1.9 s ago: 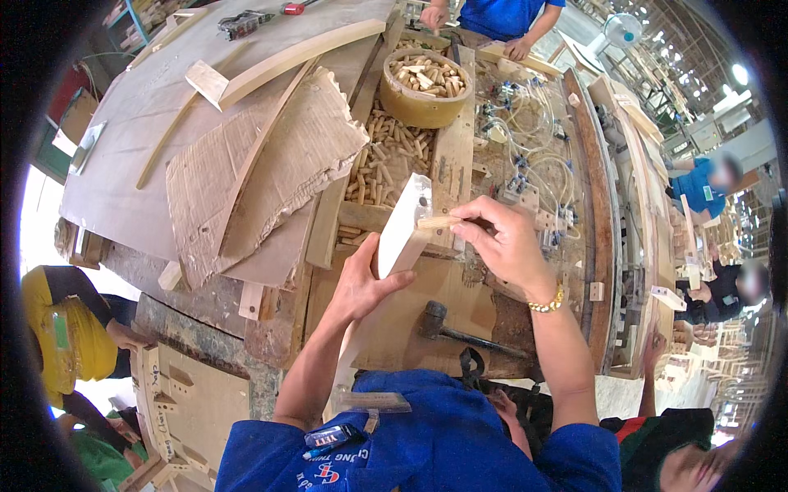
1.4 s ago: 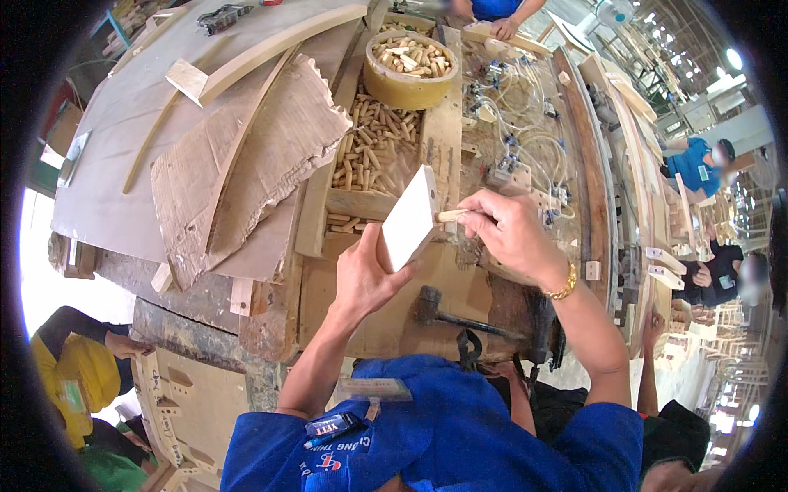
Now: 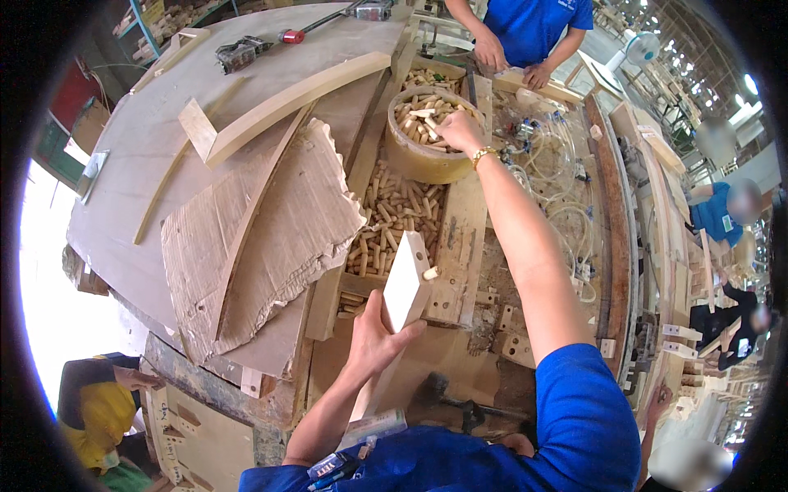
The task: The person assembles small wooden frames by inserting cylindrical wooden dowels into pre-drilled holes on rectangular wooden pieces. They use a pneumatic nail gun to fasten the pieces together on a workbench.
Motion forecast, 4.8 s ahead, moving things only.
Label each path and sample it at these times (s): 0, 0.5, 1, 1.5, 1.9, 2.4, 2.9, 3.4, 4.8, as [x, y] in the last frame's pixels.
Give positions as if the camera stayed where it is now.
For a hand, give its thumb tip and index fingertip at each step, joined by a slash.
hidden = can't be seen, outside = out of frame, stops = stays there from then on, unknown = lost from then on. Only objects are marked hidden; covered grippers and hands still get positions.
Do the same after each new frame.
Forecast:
long curved wooden piece: [389, 322] [427, 372] [440, 401] [446, 367] [407, 382] [401, 388] [407, 378] [361, 327] [449, 447]
short mitred wooden piece: hidden hidden hidden hidden hidden hidden hidden [682, 351] [607, 423]
black mallet: [458, 401] [458, 401] [458, 401] [447, 387] [514, 409] [512, 408] [482, 410] [481, 394] [481, 394]
wooden dowel: [431, 273] [490, 346] [528, 407] [526, 347] [511, 375] [492, 386] [483, 367] hidden [569, 438]
wooden dowel: [433, 125] [513, 342] [543, 397] [532, 341] [515, 373] [495, 383] [492, 365] hidden [583, 417]
left hand: [421, 324]/[391, 310] [457, 395]/[443, 355] [473, 425]/[462, 395] [492, 378]/[482, 343] [460, 385]/[469, 372] [447, 393]/[448, 377] [437, 383]/[445, 362] [395, 350]/[372, 276] [514, 457]/[558, 387]
right hand: [435, 126]/[440, 130] [527, 351]/[525, 337] [547, 403]/[548, 396] [449, 393]/[453, 381] [503, 401]/[509, 398] [501, 403]/[505, 401] [466, 410]/[473, 405] [668, 346]/[681, 334] [591, 431]/[624, 383]

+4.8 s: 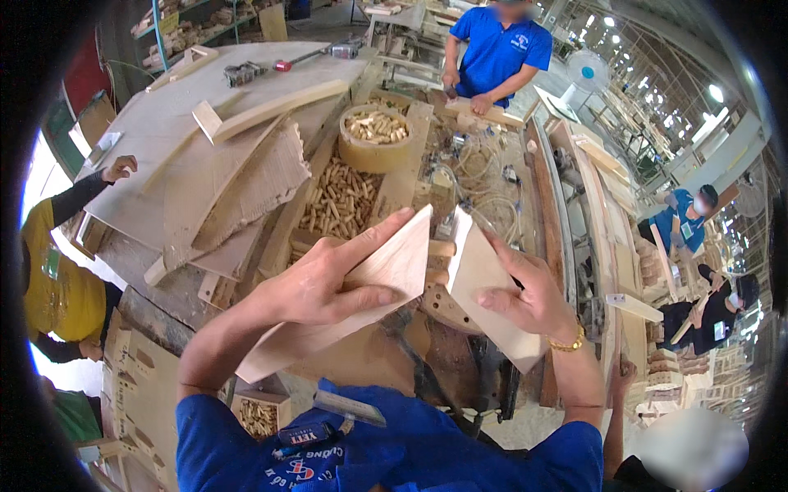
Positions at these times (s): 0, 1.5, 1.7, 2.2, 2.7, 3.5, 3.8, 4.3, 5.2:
long curved wooden piece: [339, 301] [429, 224] [489, 254] [464, 301] [464, 309] [459, 301] [469, 299] stops
short mitred wooden piece: [492, 289] [395, 103] [448, 139] [423, 223] [423, 228] stops
black mallet: [412, 354] [412, 354] [412, 354] [412, 354] [412, 354] [412, 354] [412, 354] [412, 354] [477, 232]
left hand: [388, 296]/[398, 201] [394, 99]/[402, 106] [422, 199]/[423, 202] [426, 242]/[419, 216] [421, 248]/[414, 222] [410, 236]/[402, 216] [390, 229]/[385, 216] [392, 228]/[387, 216] [409, 241]/[393, 207]
right hand: [477, 298]/[484, 231] [483, 277]/[518, 218] [506, 288]/[530, 262] [487, 310]/[497, 288] [508, 310]/[510, 306] [533, 271]/[533, 264] [456, 330]/[455, 326] [429, 340]/[426, 342] [485, 229]/[474, 241]

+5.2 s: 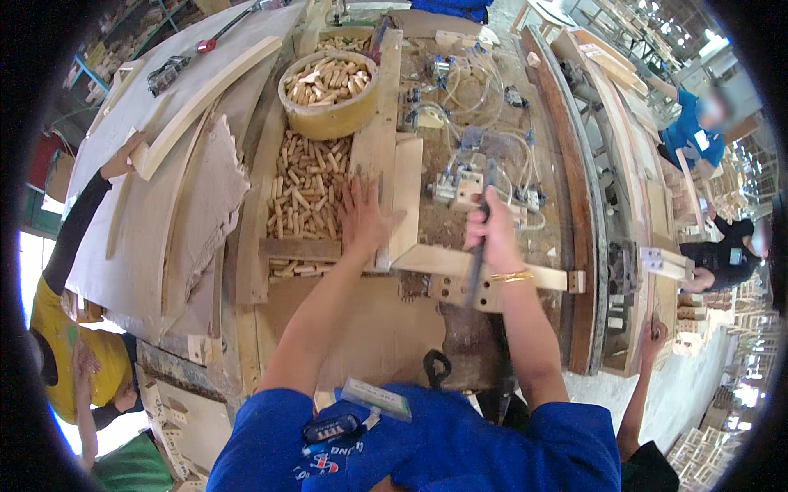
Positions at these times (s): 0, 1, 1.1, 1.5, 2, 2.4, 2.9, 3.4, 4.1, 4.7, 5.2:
black mallet: [485, 197] [461, 309] [420, 347] [383, 343] stops
left hand: [401, 210]/[373, 173] [387, 199]/[371, 176] stops
right hand: [494, 189]/[482, 208] [454, 318]/[463, 310] [422, 346]/[434, 337] [395, 341]/[399, 334] [441, 319]/[444, 319] stops

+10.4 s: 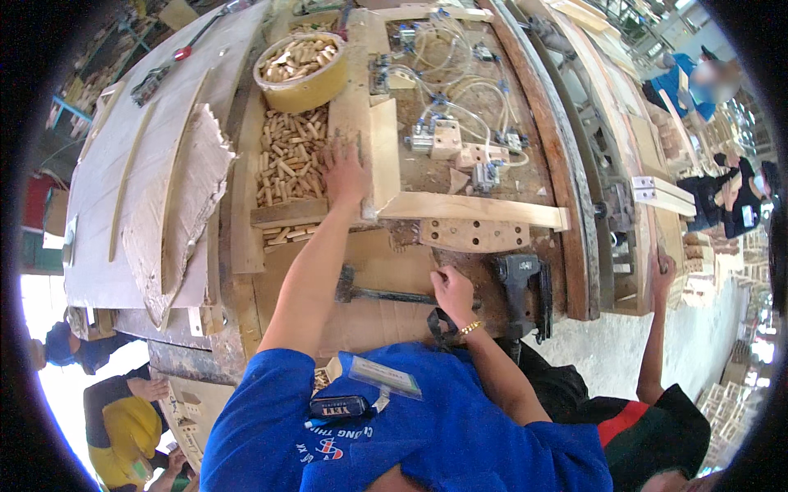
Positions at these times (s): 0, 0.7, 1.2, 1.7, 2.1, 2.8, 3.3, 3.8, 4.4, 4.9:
black mallet: [380, 294] [395, 302] [501, 82] [473, 196] [391, 293] [407, 285] stops
left hand: [369, 158]/[353, 139] [363, 173]/[350, 152] [367, 168]/[354, 147] [370, 176]/[360, 154] [429, 257]/[452, 204] [430, 245]/[460, 207] [389, 196]/[388, 159] [354, 152]/[335, 142] [376, 155]/[342, 132] [374, 156]/[340, 132]
right hand: [433, 275]/[439, 274] [413, 325]/[419, 314] [494, 134]/[504, 139] [475, 231]/[483, 231] [411, 309]/[409, 299] [512, 126]/[514, 129] [540, 153]/[540, 145] [488, 210]/[482, 209] [476, 211]/[476, 209] [474, 207]/[474, 208]

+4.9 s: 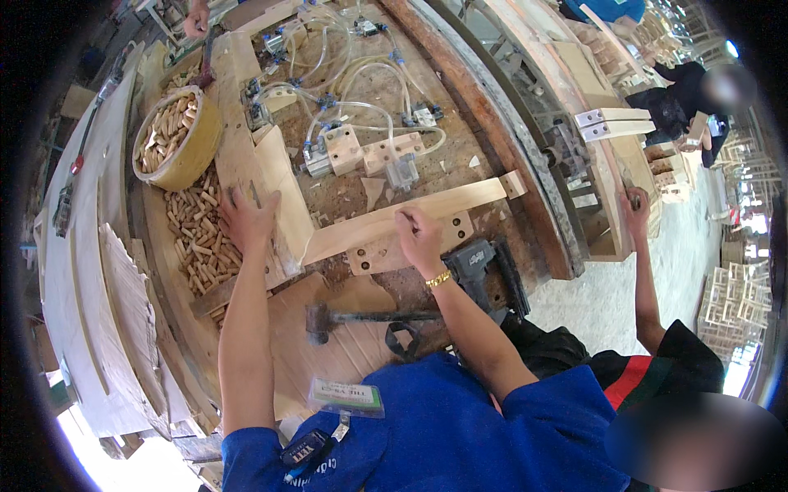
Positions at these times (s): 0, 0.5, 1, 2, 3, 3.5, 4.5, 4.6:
black mallet: [359, 317] [359, 317] [359, 317] [357, 317] [546, 274] hidden [361, 329] [359, 329]
right hand: [399, 213]/[400, 213] [402, 213]/[403, 212] [489, 273]/[501, 254] [392, 325]/[398, 303] [499, 272]/[490, 274] unknown

